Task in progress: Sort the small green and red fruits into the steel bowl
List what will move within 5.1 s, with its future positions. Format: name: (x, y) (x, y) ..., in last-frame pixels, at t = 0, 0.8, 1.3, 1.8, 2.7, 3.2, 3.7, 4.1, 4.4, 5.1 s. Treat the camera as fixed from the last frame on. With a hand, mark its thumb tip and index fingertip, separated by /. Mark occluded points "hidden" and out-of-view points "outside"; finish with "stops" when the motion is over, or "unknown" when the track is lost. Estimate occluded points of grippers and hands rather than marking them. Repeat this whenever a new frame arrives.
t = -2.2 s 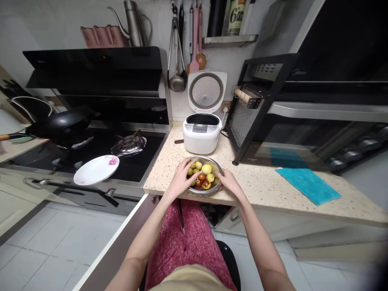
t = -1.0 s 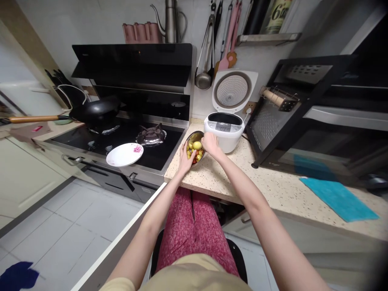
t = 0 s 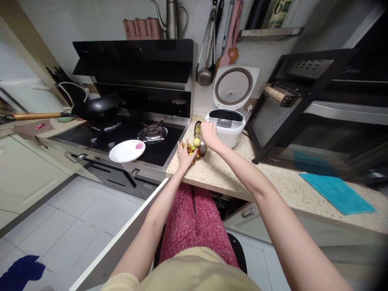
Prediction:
steel bowl: (199, 137) (197, 132) (228, 143) (225, 169) stops
brown-speckled yellow fruit: hidden hidden hidden hidden (205, 156) (223, 170) (224, 173) (221, 172) stops
red fruit with yellow top: hidden hidden hidden hidden hidden (202, 163) (202, 163) (200, 164) (198, 163) (220, 172)
left hand: (196, 150)/(188, 140) (210, 165)/(207, 151) (206, 159)/(206, 152) (204, 162)/(208, 157) (211, 158)/(212, 154) (224, 174)/(232, 174) (227, 174)/(233, 169) (202, 165)/(204, 158) (199, 165)/(202, 162) (219, 173)/(227, 171)
right hand: (203, 129)/(202, 130) (204, 129)/(201, 124) (247, 141)/(243, 136) (239, 164)/(237, 167) (232, 185)/(226, 178) (233, 189)/(226, 183) stops

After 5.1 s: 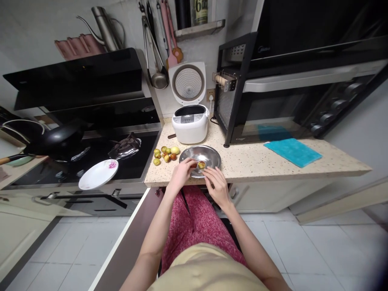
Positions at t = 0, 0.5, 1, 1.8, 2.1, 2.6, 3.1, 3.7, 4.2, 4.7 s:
small yellow-green fruit: (167, 158) (167, 158) (167, 158) (167, 157) (168, 157) (167, 157) (184, 156) (187, 161) stops
left hand: (193, 167)/(200, 163) (194, 170)/(201, 168) (196, 167)/(199, 163) (172, 162)/(175, 156) (170, 161)/(175, 154) (170, 161)/(173, 153) (184, 160)/(189, 156) (186, 163)/(192, 162) (188, 165)/(194, 164) (186, 161)/(188, 157)

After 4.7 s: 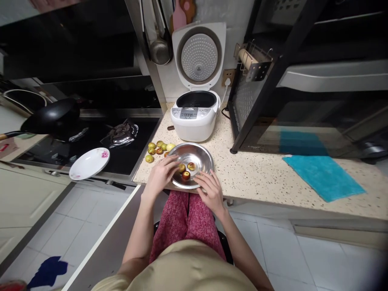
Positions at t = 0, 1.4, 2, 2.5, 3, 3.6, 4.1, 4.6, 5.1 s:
small red fruit: (166, 154) (166, 154) (175, 157) (177, 162) (171, 180) stops
large pale yellow-green fruit: (170, 147) (170, 147) (170, 147) (170, 147) (170, 147) (171, 147) (174, 146) (168, 148) (196, 167)
left hand: (178, 167)/(182, 163) (165, 161)/(172, 153) (174, 160)/(180, 155) (177, 162)/(185, 161) (170, 169)/(176, 161) (164, 168)/(166, 157) (163, 168)/(165, 157) (165, 169)/(167, 157) (170, 172)/(174, 163)
right hand: (197, 185)/(192, 179) (198, 184)/(193, 178) (197, 183)/(193, 179) (197, 183)/(192, 179) (197, 183)/(193, 179) (169, 147)/(169, 144) (170, 151)/(169, 144) (168, 152)/(160, 146) (195, 172)/(189, 163)

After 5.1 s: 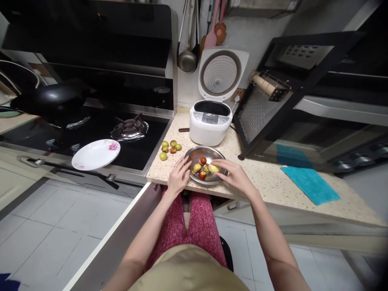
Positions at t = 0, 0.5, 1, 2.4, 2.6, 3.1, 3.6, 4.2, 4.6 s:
steel bowl: (206, 166) (202, 170) (204, 178) stops
large pale yellow-green fruit: (213, 168) (210, 175) (212, 185) stops
small green fruit: (163, 156) (163, 156) (163, 156) (164, 154) (164, 154) (190, 175) (189, 181) (192, 177) (192, 177)
left hand: (189, 171)/(193, 162) (196, 189)/(195, 184) (197, 203)/(198, 193) (168, 160)/(172, 155) (167, 159)/(172, 154) (191, 177)/(199, 174) (191, 183)/(194, 184) (181, 172)/(186, 164) (169, 155)/(171, 145)
right hand: (214, 172)/(209, 163) (210, 179)/(204, 171) (214, 189)/(207, 181) (205, 208)/(200, 204) stops

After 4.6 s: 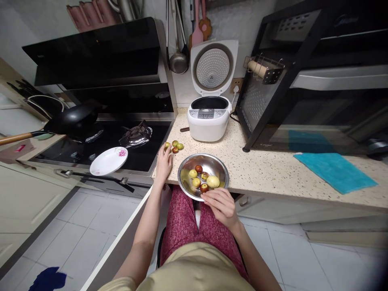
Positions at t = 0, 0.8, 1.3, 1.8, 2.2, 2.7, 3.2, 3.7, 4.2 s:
green fruit with brown spots: (167, 149) (176, 157) (205, 167) (208, 166) stops
mottled red and yellow fruit: (175, 150) (175, 150) (175, 150) (175, 150) (175, 150) (175, 150) (174, 150) (173, 152) (189, 174)
left hand: (172, 155)/(172, 145) (177, 159)/(180, 152) (204, 167)/(212, 166) (201, 169)/(212, 164) (184, 163)/(188, 157) (180, 165)/(184, 157) (176, 154)/(179, 149) (176, 155)/(178, 152) (188, 176)/(193, 171)
right hand: (207, 200)/(200, 196) (205, 199)/(200, 196) (207, 198)/(202, 194) (208, 198)/(203, 193) (208, 198)/(203, 193) (209, 188)/(202, 184) (207, 195)/(201, 190) (205, 198)/(201, 194) (204, 198)/(201, 194)

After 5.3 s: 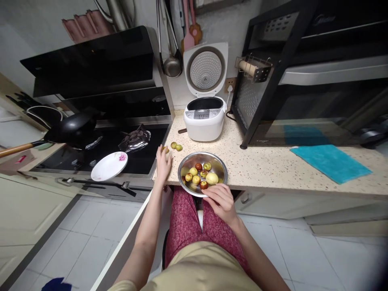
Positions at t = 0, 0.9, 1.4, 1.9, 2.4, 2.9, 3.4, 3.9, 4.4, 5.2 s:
small green fruit: (166, 150) (187, 164) (200, 171) stops
small green fruit: (179, 148) (179, 148) (179, 148) (179, 148) (180, 148) (188, 162) (195, 181) (196, 185) stops
brownish green fruit: (173, 145) (173, 145) (173, 145) (173, 145) (173, 145) (173, 145) (173, 145) (173, 145) (178, 146) (201, 163)
left hand: (171, 155)/(169, 147) (186, 166)/(191, 159) (199, 174)/(205, 165) (179, 153)/(181, 144) (180, 151)/(185, 147) (187, 165)/(193, 158) (196, 185)/(203, 178) (182, 156)/(184, 148) (178, 150)/(183, 145) (202, 163)/(209, 160)

